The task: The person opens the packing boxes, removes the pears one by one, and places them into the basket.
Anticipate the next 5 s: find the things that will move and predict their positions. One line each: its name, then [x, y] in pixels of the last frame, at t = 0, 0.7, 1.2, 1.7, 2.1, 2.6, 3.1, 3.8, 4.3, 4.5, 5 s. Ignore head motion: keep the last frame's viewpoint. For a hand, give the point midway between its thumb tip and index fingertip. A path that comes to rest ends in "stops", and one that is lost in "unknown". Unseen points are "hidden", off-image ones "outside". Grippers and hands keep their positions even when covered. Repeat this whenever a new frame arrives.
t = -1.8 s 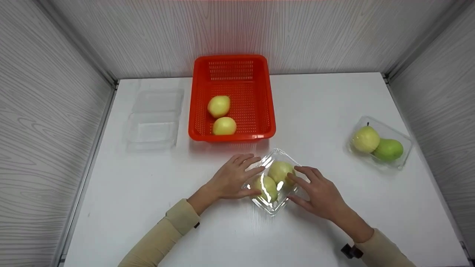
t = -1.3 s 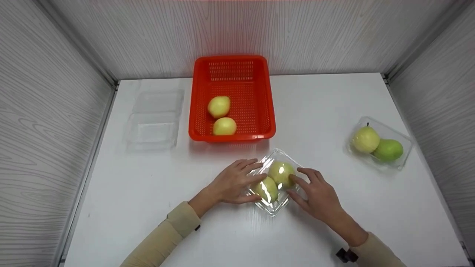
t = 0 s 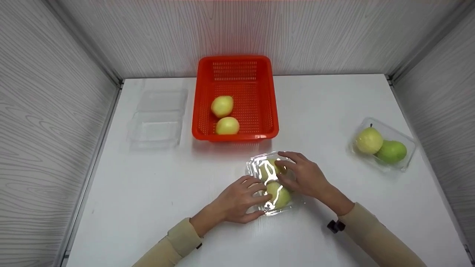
yellow pear: [271, 170] [271, 171] [272, 171] [269, 172] [268, 171] [264, 171] [260, 173] stops
left hand: [265, 200] [259, 181] [260, 179] [257, 180] [254, 182] [252, 188] [253, 194] [254, 196] [248, 183] [242, 175] [235, 168]
right hand: [274, 165] [278, 184] [279, 201] [281, 198] [284, 191] [284, 182] [281, 173] [279, 168] [277, 169] [275, 173] [264, 186]

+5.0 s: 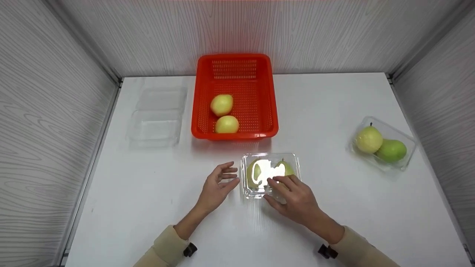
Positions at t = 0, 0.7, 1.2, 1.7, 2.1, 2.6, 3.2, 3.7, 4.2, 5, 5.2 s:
left hand: [234, 167] [239, 174] [242, 176] [242, 177] [243, 176] [244, 176] [243, 177] [243, 176] stops
right hand: [263, 185] [250, 194] [250, 193] [250, 192] [249, 190] [247, 191] [247, 190] [247, 188] [248, 186] [266, 188] [271, 187]

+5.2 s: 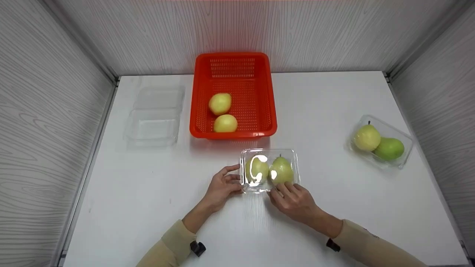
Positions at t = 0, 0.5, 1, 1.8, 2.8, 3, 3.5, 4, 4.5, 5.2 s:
left hand: [240, 172] [240, 172] [239, 171] [239, 182] [261, 189] [267, 189] [274, 189] stops
right hand: [270, 186] [281, 186] [287, 185] [290, 185] stops

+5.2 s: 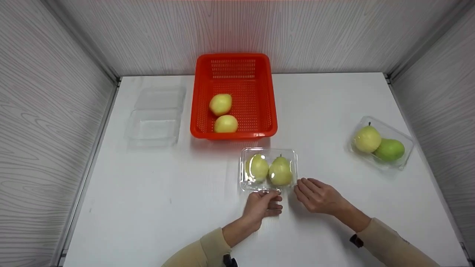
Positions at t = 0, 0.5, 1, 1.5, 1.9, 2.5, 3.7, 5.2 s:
left hand: [276, 190] [277, 190] [276, 190] [276, 190] [269, 188] [248, 184] [239, 168] [241, 177]
right hand: [293, 184] [292, 185] [293, 184] [294, 181] [297, 178] [297, 176] [298, 169] [300, 143]

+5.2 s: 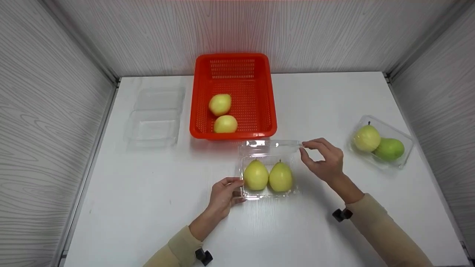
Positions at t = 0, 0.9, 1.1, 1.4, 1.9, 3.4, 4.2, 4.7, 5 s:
left hand: [241, 177] [240, 178] [240, 178] [240, 178] [240, 178] [244, 163] [257, 172] [260, 175] [261, 177]
right hand: [300, 142] [296, 130] [295, 130] [295, 131] [291, 138] [290, 141] stops

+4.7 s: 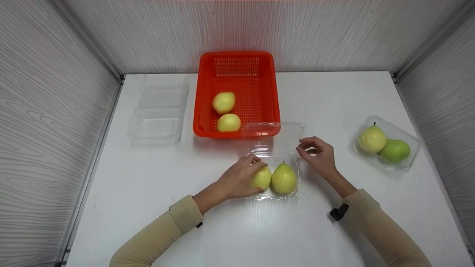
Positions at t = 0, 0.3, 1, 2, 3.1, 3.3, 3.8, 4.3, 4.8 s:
yellow pear: [259, 177] [261, 177] [262, 176] [248, 159] [218, 118] [219, 116] [217, 116] [223, 122] [223, 121]
left hand: [262, 174] [264, 177] [264, 177] [249, 160] [220, 116] [220, 114] [219, 114] [224, 117] [235, 111]

